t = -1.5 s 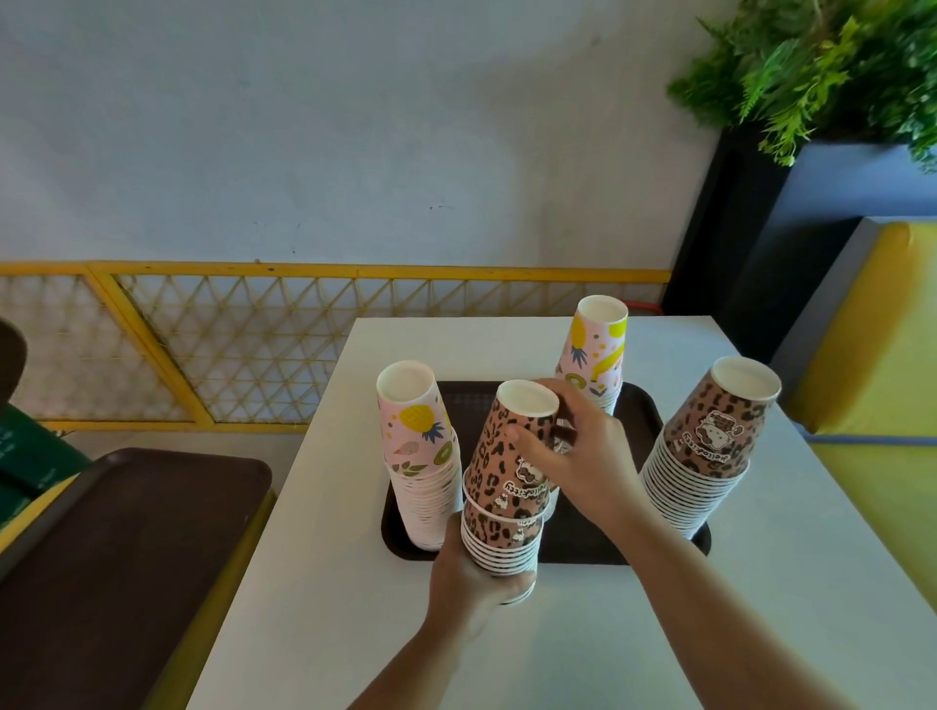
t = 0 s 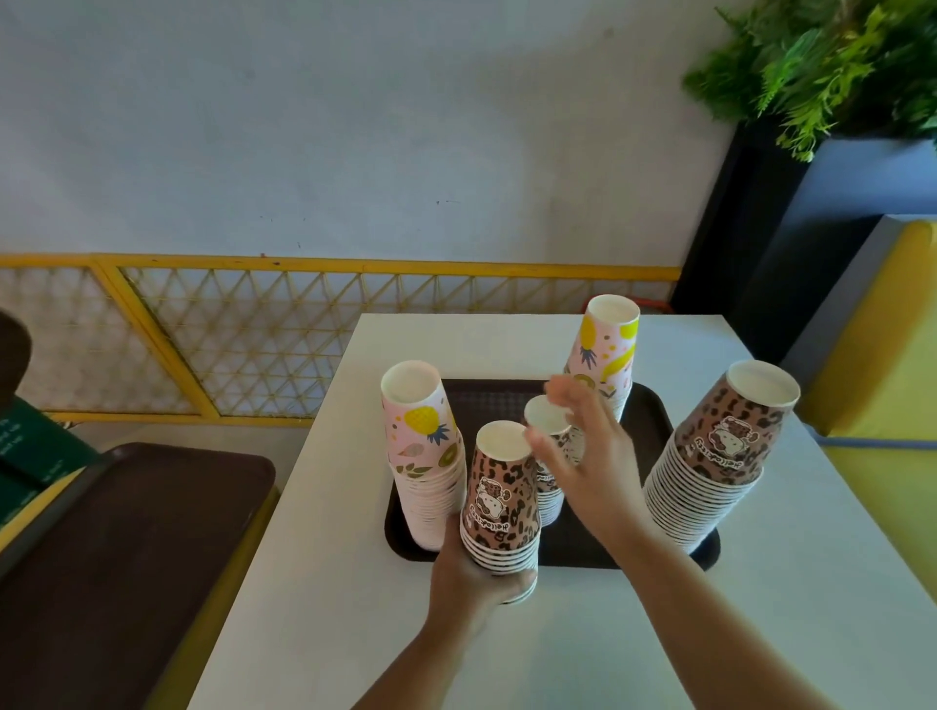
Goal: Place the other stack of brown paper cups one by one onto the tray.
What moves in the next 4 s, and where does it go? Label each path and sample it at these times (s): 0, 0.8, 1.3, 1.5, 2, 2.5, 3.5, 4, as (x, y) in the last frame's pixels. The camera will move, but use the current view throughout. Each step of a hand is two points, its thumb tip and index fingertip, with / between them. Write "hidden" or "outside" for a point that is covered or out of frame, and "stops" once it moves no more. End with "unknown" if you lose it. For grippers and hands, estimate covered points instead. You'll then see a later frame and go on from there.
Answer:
short brown leopard-print cup stack: (501, 509) (504, 533) (500, 513) (501, 509) (507, 560) (503, 517) (508, 506) (511, 551)
brown leopard-print paper cup: (501, 483) (539, 433) (554, 412) (550, 435) (550, 435) (550, 435) hidden hidden
brown leopard-print paper cup: hidden (504, 522) (499, 496) (501, 490) (515, 486) (574, 352) (558, 420) (558, 420)
brown leopard-print paper cup: hidden hidden hidden hidden hidden (503, 504) (508, 493) (523, 475)
right hand: (522, 425)/(549, 377) (544, 393)/(556, 368) (543, 396)/(581, 350) (524, 433)/(560, 377) (504, 478)/(531, 426) (569, 339)/(607, 298) (513, 478)/(550, 416) (513, 470)/(537, 422)

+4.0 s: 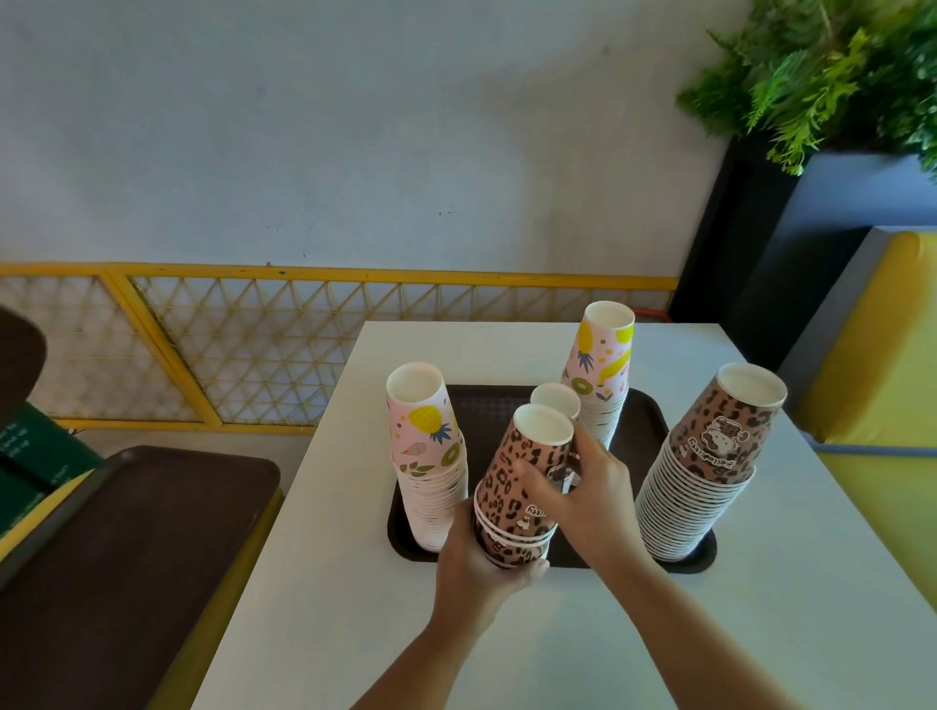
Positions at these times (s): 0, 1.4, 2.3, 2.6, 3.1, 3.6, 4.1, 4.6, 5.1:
brown leopard-print cup stack: (558, 417) (558, 417) (558, 417) (558, 417) (558, 417) (558, 417) (558, 417) (558, 417) (546, 432)
short brown leopard-print cup stack: (511, 549) (512, 560) (512, 507) (514, 502) (516, 556) (516, 507) (520, 419) (566, 333) hidden
brown leopard-print paper cup: (523, 473) (555, 410) hidden hidden hidden hidden hidden hidden hidden
brown leopard-print paper cup: hidden (523, 500) (553, 398) (552, 423) (552, 423) (552, 423) hidden hidden hidden
brown leopard-print paper cup: hidden hidden (512, 503) (513, 498) (527, 490) (574, 327) (568, 419) (568, 419) hidden
left hand: (550, 573)/(503, 499) (556, 578)/(507, 500) (550, 567)/(502, 502) (551, 564)/(503, 497) (559, 581)/(511, 492) (556, 575)/(507, 501) (577, 488)/(510, 401) (590, 395)/(549, 320) (551, 480)/(513, 402)
right hand: (513, 468)/(536, 422) (508, 490)/(540, 441) (531, 390)/(580, 337) (522, 449)/(575, 387) (512, 478)/(541, 433) (553, 320)/(612, 264) (582, 349)/(592, 322) (535, 353)/(576, 302) (528, 419)/(572, 361)

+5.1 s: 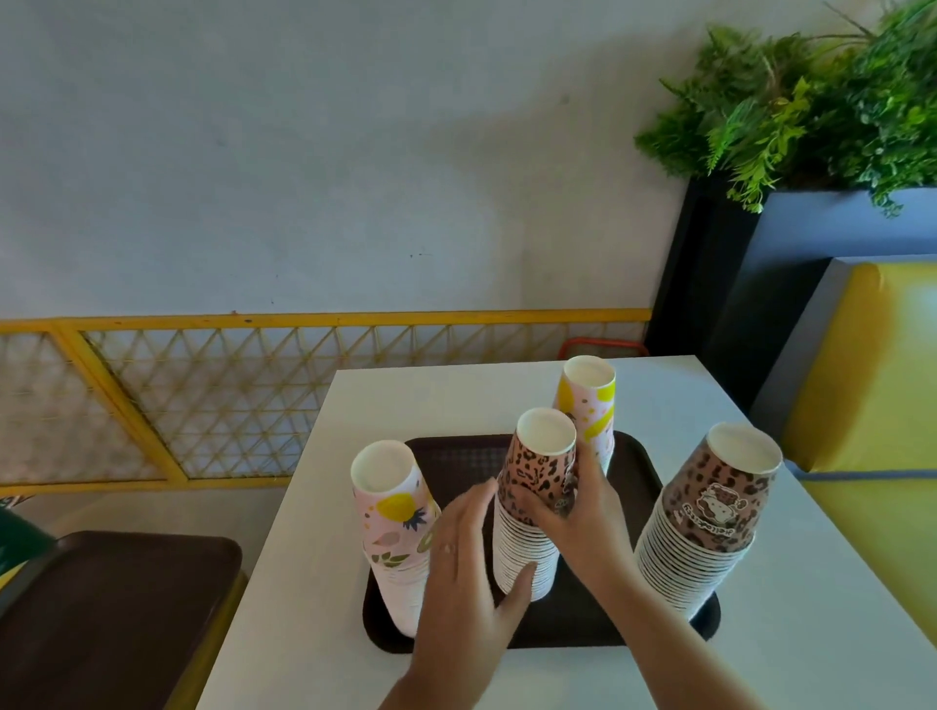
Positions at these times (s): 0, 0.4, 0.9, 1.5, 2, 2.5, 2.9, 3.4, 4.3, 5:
pink fruit-print cup stack: (398, 539) (398, 539) (427, 500) (484, 426) (491, 419) stops
pink fruit-print cup stack: (587, 425) (587, 425) (587, 425) (587, 425) (587, 425) (587, 425) (587, 425) (587, 425) (587, 425) (578, 448)
brown leopard-print cup stack: (706, 524) (706, 524) (706, 524) (706, 524) (706, 524) (699, 525) (617, 522) (525, 511) (471, 500) (474, 498)
brown leopard-print cup stack: (531, 509) (530, 498) (530, 492) (529, 489) (530, 483) (535, 502) (482, 504) (415, 485) (400, 450) (400, 450)
left hand: (540, 563)/(493, 478) (453, 567)/(345, 487) (473, 530)/(416, 471) (515, 455)/(478, 404) (492, 477)/(454, 439) (575, 537)/(513, 459) (520, 533)/(467, 466) (451, 503)/(399, 448) (425, 486)/(359, 432) (521, 523)/(449, 482)
right hand: (511, 492)/(554, 424) (497, 526)/(552, 452) (501, 539)/(554, 466) (499, 530)/(552, 464) (582, 517)/(627, 471) (644, 543)/(717, 489) (574, 549)/(639, 484) (486, 541)/(541, 473) (457, 526)/(517, 463) (552, 488)/(598, 422)

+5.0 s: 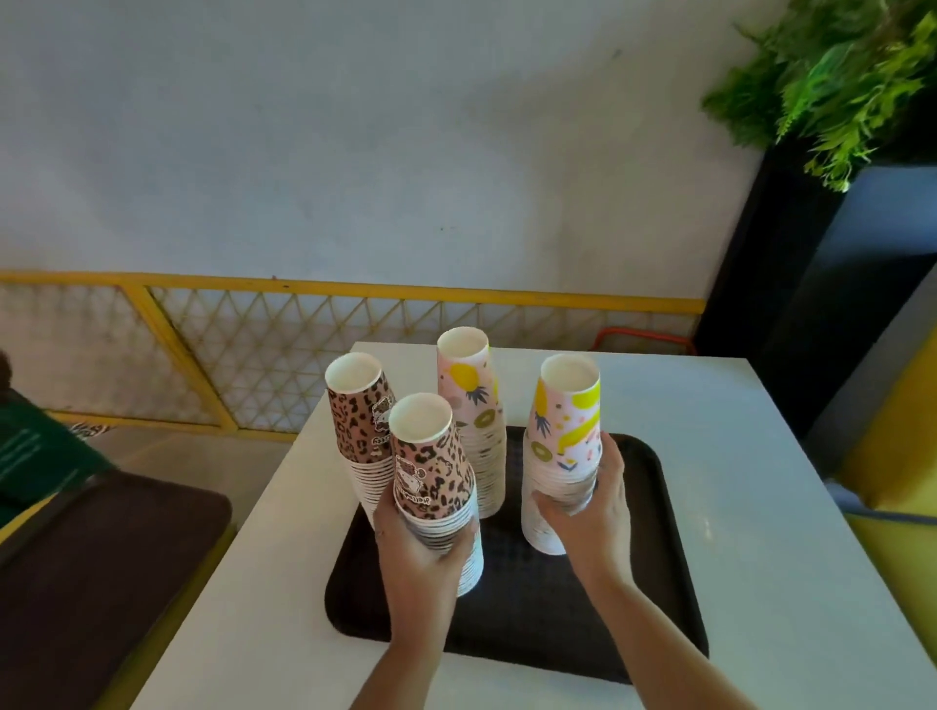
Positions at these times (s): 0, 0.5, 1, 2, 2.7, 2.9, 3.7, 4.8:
pink fruit-print cup stack: (473, 419) (473, 419) (470, 407) (509, 429) (517, 433) (522, 426) (551, 389) (556, 393)
pink fruit-print cup stack: (564, 454) (598, 437) (592, 430) (592, 430) (602, 440) (610, 430) (634, 399) (635, 394)
brown leopard-print cup stack: (438, 495) (436, 490) (435, 489) (445, 456) (439, 457) (439, 457) (439, 457) (464, 432)
brown leopard-print cup stack: (367, 441) (367, 441) (367, 441) (367, 441) (367, 441) (367, 441) (367, 441) (380, 415)
left hand: (482, 528)/(412, 475) (484, 521)/(412, 472) (480, 516)/(406, 467) (482, 486)/(416, 442) (541, 513)/(491, 464) (542, 493)/(494, 447) (568, 455)/(525, 417) (422, 485)/(388, 439)
right hand: (527, 495)/(590, 428) (572, 481)/(642, 437) (443, 422)/(487, 366) (481, 450)/(546, 389) (551, 508)/(611, 453) (559, 492)/(616, 448) (591, 475)/(636, 438) (435, 501)/(488, 456)

